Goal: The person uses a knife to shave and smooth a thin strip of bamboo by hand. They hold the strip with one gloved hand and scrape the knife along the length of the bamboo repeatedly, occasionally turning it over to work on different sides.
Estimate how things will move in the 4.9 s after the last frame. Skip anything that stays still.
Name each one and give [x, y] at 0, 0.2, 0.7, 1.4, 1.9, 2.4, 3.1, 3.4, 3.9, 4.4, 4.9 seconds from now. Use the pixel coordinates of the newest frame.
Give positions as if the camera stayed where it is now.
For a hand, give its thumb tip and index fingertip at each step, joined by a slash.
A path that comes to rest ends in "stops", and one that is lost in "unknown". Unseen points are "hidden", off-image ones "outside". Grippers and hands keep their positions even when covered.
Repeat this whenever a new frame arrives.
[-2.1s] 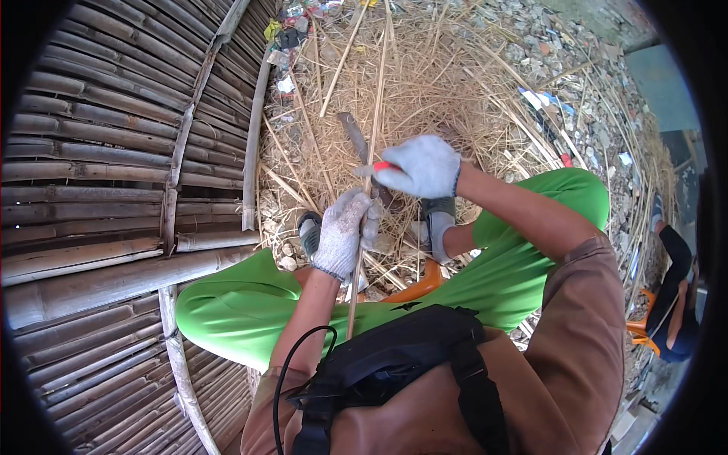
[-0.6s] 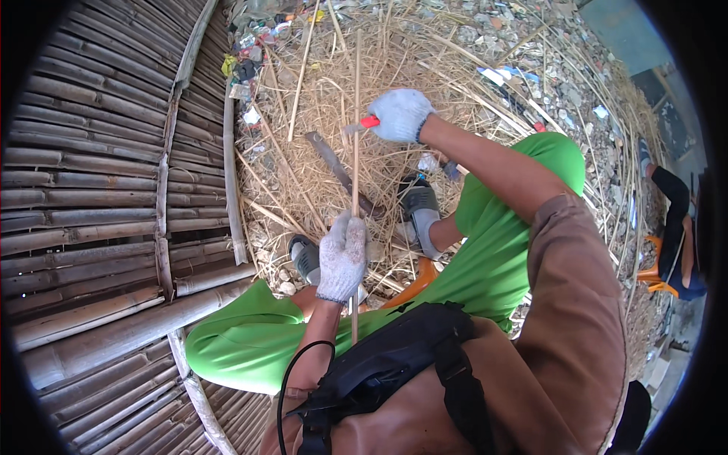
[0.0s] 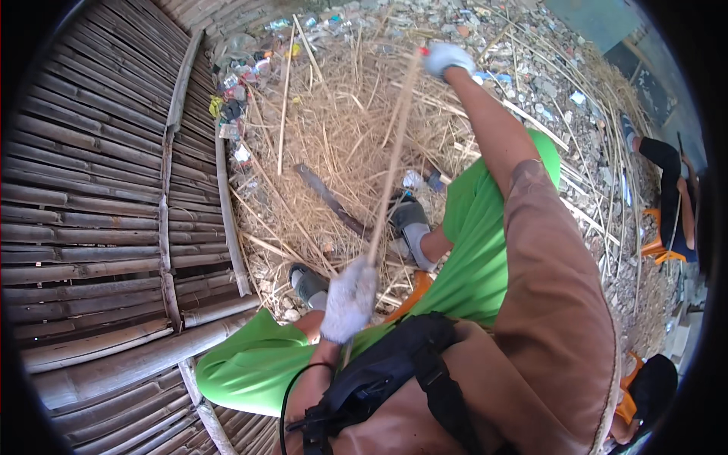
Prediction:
long thin bamboo strip: [384, 205] [354, 199] [315, 220] [333, 213] [325, 210] [322, 213] [335, 205] [321, 208] [318, 215] [342, 206] [330, 210]
red-handled utility knife: [424, 51] [452, 47] [332, 191] [341, 157] [340, 207] [336, 190] [413, 43] [341, 161] [336, 221] [346, 141] [344, 181]
left hand: [374, 271]/[372, 261] [356, 253]/[358, 253] [319, 234]/[321, 228] [341, 243]/[344, 242] [333, 241]/[337, 242] [329, 239]/[335, 235] [341, 245]/[345, 242] [326, 243]/[333, 237] [318, 244]/[326, 234] [343, 246]/[350, 240] [339, 243]/[343, 246]
right hand: [427, 55]/[434, 53] [449, 53]/[460, 55] [334, 199]/[345, 192] [345, 161]/[360, 157] [347, 209]/[358, 204] [344, 192]/[352, 185] [409, 53]/[419, 54] [340, 169]/[357, 165] [339, 228]/[352, 219] [351, 147]/[363, 145] [351, 183]/[359, 177]

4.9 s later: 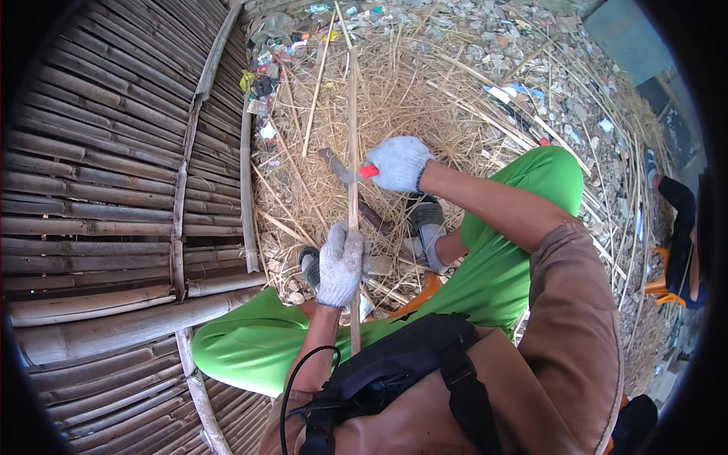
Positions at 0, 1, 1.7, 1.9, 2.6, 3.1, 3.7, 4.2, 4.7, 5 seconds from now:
long thin bamboo strip: [353, 198] [335, 207] [338, 202] [340, 199] [397, 189] [319, 189] [328, 205] [332, 213] [340, 205] [344, 203]
red-handled utility knife: [369, 172] [410, 90] [353, 211] [355, 188] [463, 80] [447, 110] [389, 216] [361, 188] [358, 210] [360, 210]
left hand: [357, 232]/[360, 236] [344, 233]/[348, 231] [346, 232]/[350, 224] [350, 230]/[355, 226] [384, 257]/[387, 253] [329, 247]/[321, 241] [336, 235]/[324, 227] [336, 221]/[341, 222] [338, 224]/[345, 219] [347, 227]/[354, 225]
right hand: [376, 175]/[384, 170] [404, 96]/[417, 99] [360, 212]/[369, 207] [362, 188]/[372, 186] [459, 84]/[468, 86] [322, 267]/[307, 258] [368, 311]/[349, 287] [357, 193]/[376, 186] [359, 216]/[374, 211] [364, 212]/[374, 209]

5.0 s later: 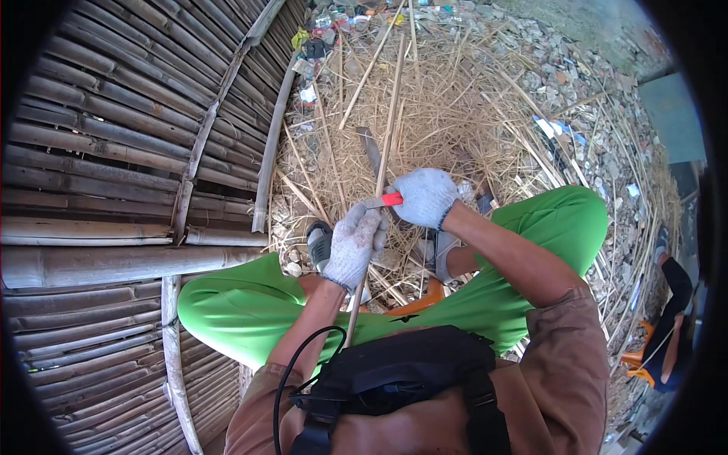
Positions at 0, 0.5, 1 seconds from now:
long thin bamboo strip: [380, 188] [409, 191] [382, 186]
red-handled utility knife: [391, 199] [434, 128] [392, 194]
left hand: [377, 213]/[384, 214] [397, 229]/[404, 229] [378, 212]/[385, 219]
right hand: [396, 202]/[405, 202] [435, 133]/[448, 139] [399, 199]/[409, 196]

